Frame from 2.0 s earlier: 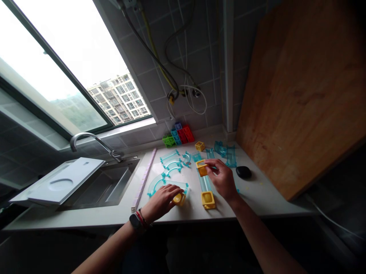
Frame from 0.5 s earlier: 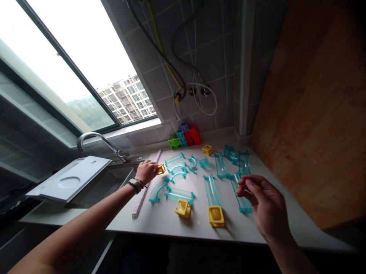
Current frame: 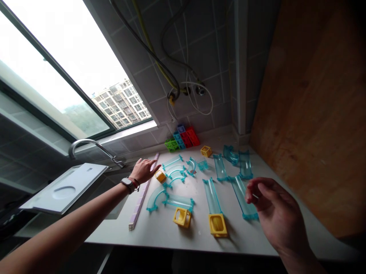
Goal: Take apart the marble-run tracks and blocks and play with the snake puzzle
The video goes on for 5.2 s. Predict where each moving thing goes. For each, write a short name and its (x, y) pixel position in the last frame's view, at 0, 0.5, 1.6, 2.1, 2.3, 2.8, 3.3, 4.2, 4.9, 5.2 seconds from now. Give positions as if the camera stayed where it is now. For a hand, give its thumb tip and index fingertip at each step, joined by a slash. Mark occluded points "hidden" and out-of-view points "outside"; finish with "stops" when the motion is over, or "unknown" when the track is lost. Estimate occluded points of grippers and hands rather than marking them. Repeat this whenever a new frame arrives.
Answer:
dark blue cube block: (181, 129) (181, 129) (186, 146) (157, 171) stops
orange cube block: (192, 133) (192, 133) (192, 133) (192, 133) (192, 133) (192, 133) (192, 133) (193, 132) (204, 146) (214, 174)
light blue cube block: (178, 137) (178, 137) (178, 137) (178, 137) (178, 137) hidden hidden hidden (180, 129) (180, 143)
left hand: (160, 166)/(159, 162) (185, 135)/(183, 122) (191, 153)/(192, 140) (160, 174)/(162, 163) (165, 149)/(163, 144) (189, 134)/(189, 129) (191, 136)/(189, 130) (194, 136)/(191, 129) (202, 144)/(203, 141) (213, 165)/(211, 161)
right hand: (260, 184)/(254, 184) (261, 177)/(256, 178) (269, 173)/(262, 173) (270, 176)/(264, 176) (268, 175)/(262, 175) (259, 174)/(252, 176) (250, 176)/(244, 177) (245, 177)/(240, 177) (242, 179)/(237, 179) (235, 189)/(230, 187)

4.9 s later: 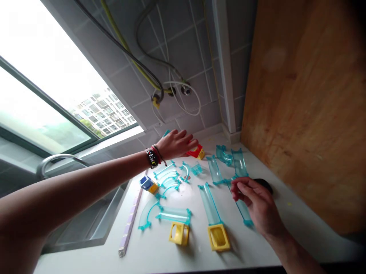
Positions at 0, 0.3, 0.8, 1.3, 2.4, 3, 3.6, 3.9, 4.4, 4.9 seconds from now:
orange cube block: hidden hidden (231, 219) (234, 208) (196, 149) stops
orange cube block: (195, 151) (209, 186) outside (169, 211) (139, 213) (136, 213) (140, 182) stops
red cube block: hidden hidden (193, 252) (179, 236) (132, 237) (136, 239) (139, 241) (139, 233) (142, 244) (169, 249)
light blue cube block: (168, 135) (165, 154) (168, 205) outside (124, 265) (131, 267) (137, 270) (137, 259) outside (169, 251)
left hand: (193, 148)/(194, 145) (206, 175)/(204, 169) outside/(211, 232) (159, 213)/(182, 209) (127, 211)/(149, 212) unknown
right hand: (239, 184)/(234, 184) (233, 201)/(228, 197) (219, 259)/(223, 201) (239, 213)/(223, 202) (180, 154)/(185, 144) (142, 220)/(118, 206) (140, 184)/(130, 180) (137, 190)/(128, 182) (150, 256)/(149, 235) (188, 257)/(194, 236)

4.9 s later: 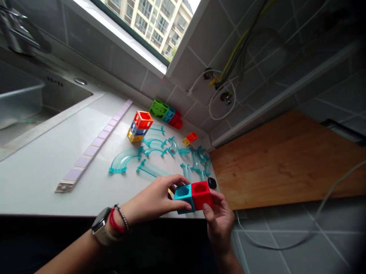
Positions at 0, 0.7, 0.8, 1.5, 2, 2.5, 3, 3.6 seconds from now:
red cube block: (201, 195) (198, 199) (198, 198) (197, 199) (195, 196) (192, 195) (192, 195) (187, 194)
light blue cube block: (184, 198) (168, 170) (170, 173) (172, 188) stops
left hand: (193, 210)/(191, 188) (171, 176)/(176, 162) (174, 179)/(179, 165) (168, 194)/(181, 183) (169, 191)/(174, 165) (125, 207)/(126, 200) unknown
right hand: (203, 204)/(208, 193) (200, 205)/(205, 197) (197, 206)/(205, 194) (188, 207)/(194, 194) (185, 206)/(191, 193) (188, 211)/(198, 189) (189, 206)/(201, 188) (184, 205)/(199, 190)

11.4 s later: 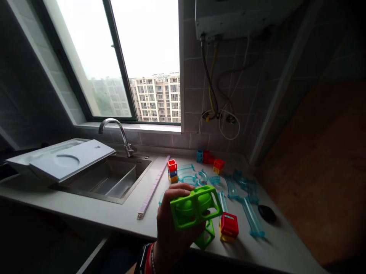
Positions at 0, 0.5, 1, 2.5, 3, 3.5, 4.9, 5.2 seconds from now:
green cube block: (206, 204) (226, 198) (238, 195) hidden (198, 172) (199, 173) (183, 170) (193, 168)
green cube block: (184, 212) (207, 205) (224, 200) hidden (206, 191) hidden (202, 181) (207, 179)
green cube block: (204, 234) hidden hidden hidden (214, 200) (221, 203) (237, 215) (234, 209)
green cube block: hidden hidden hidden hidden (224, 198) (245, 217) (236, 205) (236, 205)

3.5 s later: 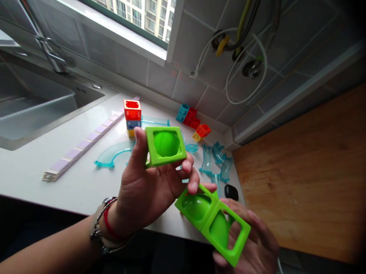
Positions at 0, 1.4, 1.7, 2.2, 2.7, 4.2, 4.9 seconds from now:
green cube block: hidden (109, 111) (150, 117) hidden hidden (135, 93) (203, 103)
green cube block: hidden (172, 158) (187, 157) (273, 263) (284, 254) (257, 202) (262, 184)
green cube block: (196, 205) (204, 199) stops
green cube block: (228, 231) (205, 182) stops
left hand: (150, 123)/(182, 157) (50, 84)/(129, 129) unknown
right hand: (213, 251)/(250, 208) (208, 188)/(211, 176) (226, 187)/(227, 179) (212, 269)/(258, 231) outside/(306, 256) (262, 225)/(261, 201) (257, 210)/(271, 181)

